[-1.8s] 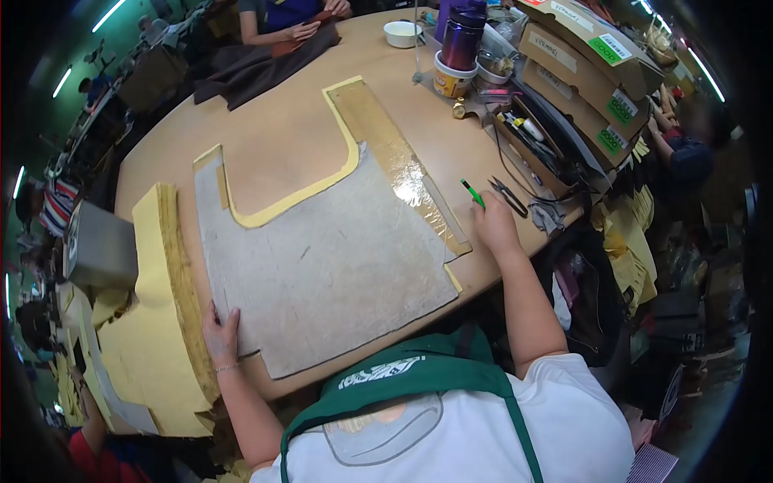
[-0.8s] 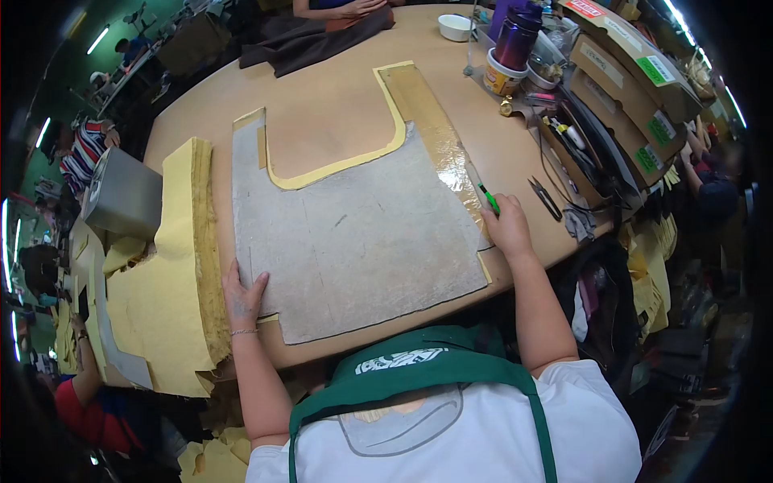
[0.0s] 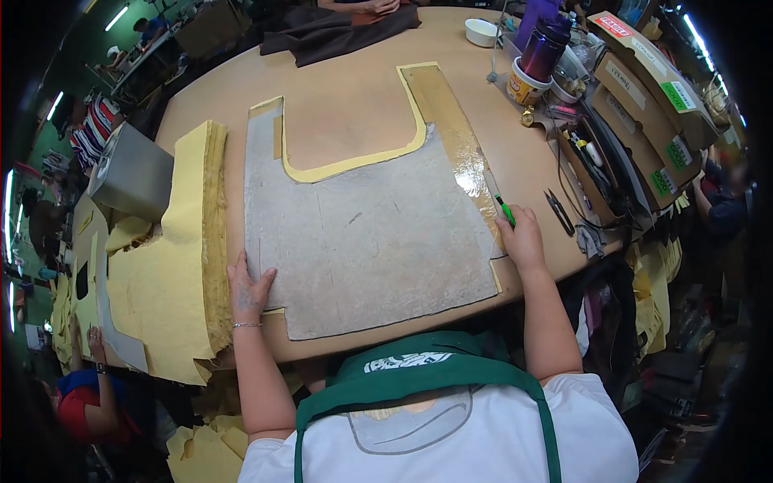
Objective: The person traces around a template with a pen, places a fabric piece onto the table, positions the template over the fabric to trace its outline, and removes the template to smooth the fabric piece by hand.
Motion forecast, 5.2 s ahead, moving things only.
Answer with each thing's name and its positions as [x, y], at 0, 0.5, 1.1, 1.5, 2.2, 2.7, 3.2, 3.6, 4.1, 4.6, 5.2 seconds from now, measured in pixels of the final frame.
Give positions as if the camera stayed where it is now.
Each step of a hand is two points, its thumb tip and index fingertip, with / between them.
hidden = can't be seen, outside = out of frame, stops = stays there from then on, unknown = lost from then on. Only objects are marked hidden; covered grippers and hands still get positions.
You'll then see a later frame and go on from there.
green pen: [506, 211] [505, 213] [504, 213] [503, 213] [508, 207] [508, 199] [518, 186] stops
gray U-shaped template: [368, 234] [368, 234] [368, 235] [368, 235] [368, 234] [372, 235] [380, 223] [375, 221] [375, 221] [381, 226] [382, 225]
left hand: [273, 272]/[241, 250] [272, 273]/[242, 251] [272, 273]/[254, 249] [282, 269]/[258, 251] [265, 270]/[239, 256] [259, 266]/[245, 257] [264, 251]/[249, 245] [271, 248]/[257, 245] [276, 262]/[256, 239] [278, 270]/[254, 239] [278, 271]/[255, 241]
right hand: [500, 220]/[506, 210] [499, 221]/[505, 209] [499, 222]/[505, 208] [499, 222]/[505, 208] [496, 222]/[511, 209] [494, 216]/[509, 211] [502, 201]/[515, 198] [504, 199]/[510, 188] stops

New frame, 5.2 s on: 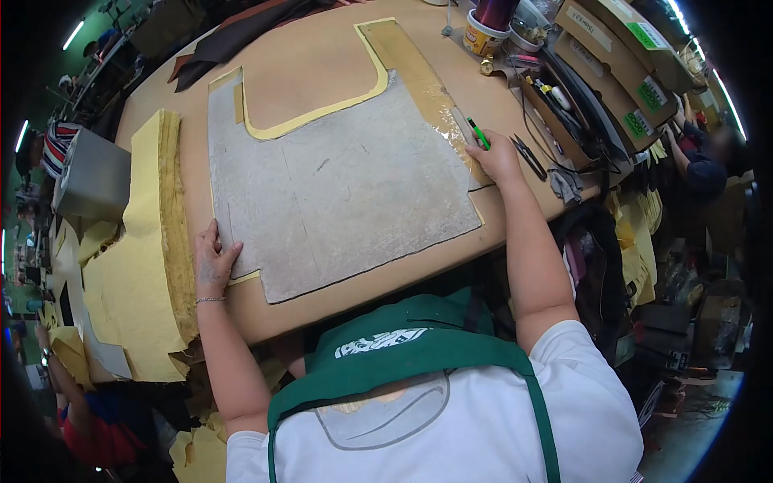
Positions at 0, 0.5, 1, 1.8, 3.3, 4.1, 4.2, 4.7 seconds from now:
left hand: [239, 247]/[214, 220] [239, 246]/[214, 220] [239, 246]/[213, 220] [237, 231]/[216, 222] stops

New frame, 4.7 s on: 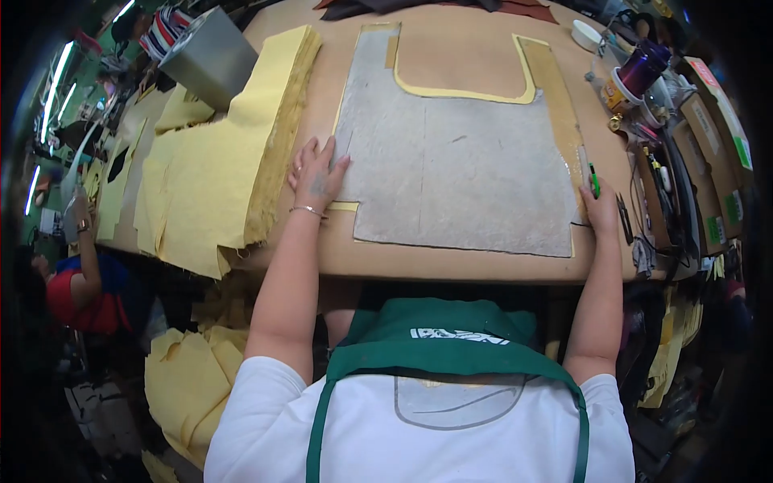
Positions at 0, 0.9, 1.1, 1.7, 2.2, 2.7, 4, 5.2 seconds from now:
green pen: [594, 181] [595, 179] [595, 178] [595, 180] [594, 180] [499, 166] [383, 175] [321, 163]
left hand: [349, 163]/[330, 141] [346, 179]/[330, 140] [347, 179]/[330, 139] unknown
right hand: [581, 187]/[590, 180] [583, 185]/[591, 183] [581, 186]/[590, 184] [581, 185]/[589, 182] [582, 186]/[590, 180] [502, 156]/[488, 164] [368, 179]/[374, 182] [314, 180]/[323, 172]

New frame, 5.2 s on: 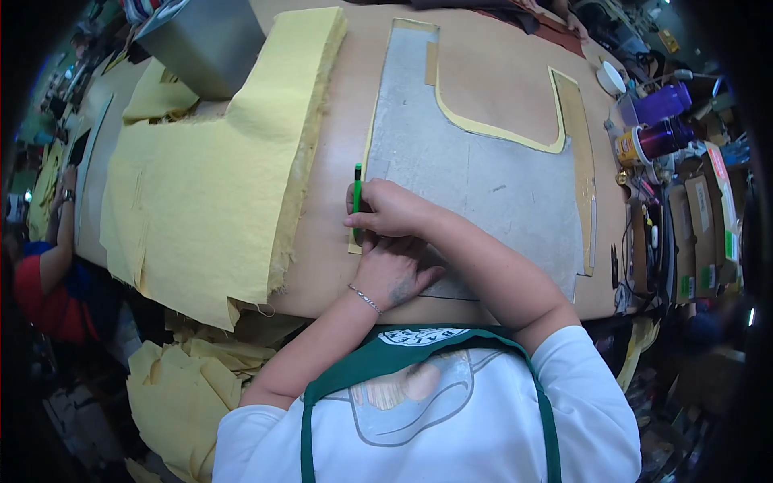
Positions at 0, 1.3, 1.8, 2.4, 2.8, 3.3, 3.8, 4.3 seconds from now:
green pen: [358, 202] [371, 125] [359, 187] [466, 118] [497, 308] [607, 302] [596, 294] [595, 313]
left hand: [439, 272]/[427, 228] [438, 269]/[427, 222] [437, 270]/[425, 224] [429, 259]/[425, 223] [416, 254]/[422, 208] [514, 289]/[531, 259] [560, 297]/[572, 279] [561, 296]/[572, 278]
right hand: [349, 222]/[358, 212] [355, 142]/[364, 139] [352, 206]/[360, 198] [437, 123]/[442, 127] [475, 310]/[479, 304] [599, 288]/[597, 290] [586, 283]/[589, 284] [585, 305]/[587, 305]

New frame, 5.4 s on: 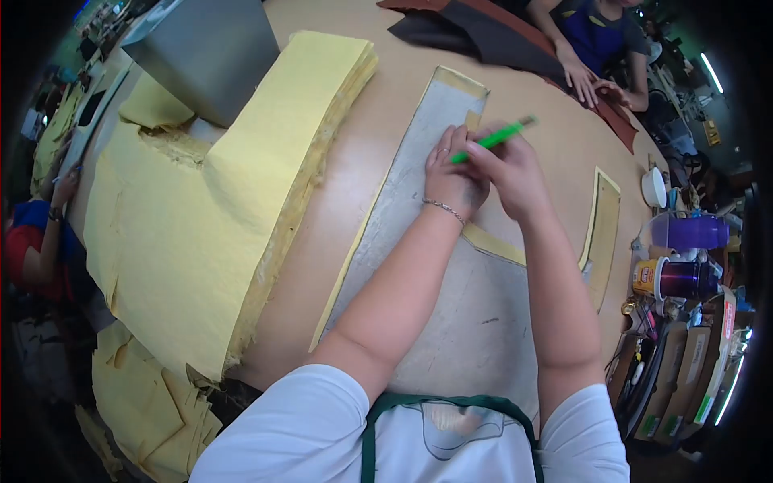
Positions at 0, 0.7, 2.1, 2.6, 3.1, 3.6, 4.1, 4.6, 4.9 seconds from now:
green pen: [492, 140] [428, 84] [494, 62] [530, 102] [508, 129] [503, 135] [502, 133] [524, 270] [587, 285]
left hand: [479, 167]/[470, 139] [479, 163]/[462, 127] [465, 114]/[456, 92] [472, 122]/[456, 93] [469, 127]/[455, 93] [467, 127]/[454, 93] unknown
right hand: [473, 146]/[473, 143] [414, 100]/[421, 93] [473, 66]/[479, 63] [510, 98]/[513, 99] [491, 126]/[496, 126] [488, 137]/[492, 133] [484, 145]/[490, 140] [514, 269]/[520, 261] [570, 283]/[573, 280]

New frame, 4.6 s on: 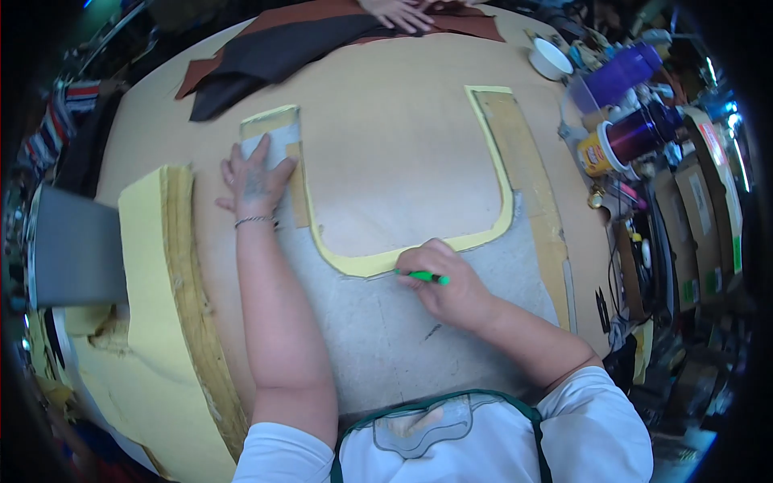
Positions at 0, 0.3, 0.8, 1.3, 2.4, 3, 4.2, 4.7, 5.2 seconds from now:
green pen: [423, 277] [521, 228] [528, 146] [484, 63] [391, 276] [515, 121] [520, 77] [557, 109] [600, 245]
left hand: [295, 165]/[264, 140] [297, 162]/[263, 139] [296, 162]/[264, 139] [296, 164]/[263, 140] [294, 164]/[264, 139] [293, 162]/[262, 139] [510, 148]/[498, 116] [519, 161]/[500, 117] [518, 161]/[505, 115]
right hand: [412, 280]/[409, 273] [498, 241]/[500, 235] [518, 160]/[520, 156] [458, 67]/[461, 66] [379, 279]/[377, 272] [504, 136]/[506, 130] [501, 76]/[504, 76] [544, 101]/[543, 105] [590, 237]/[589, 237]

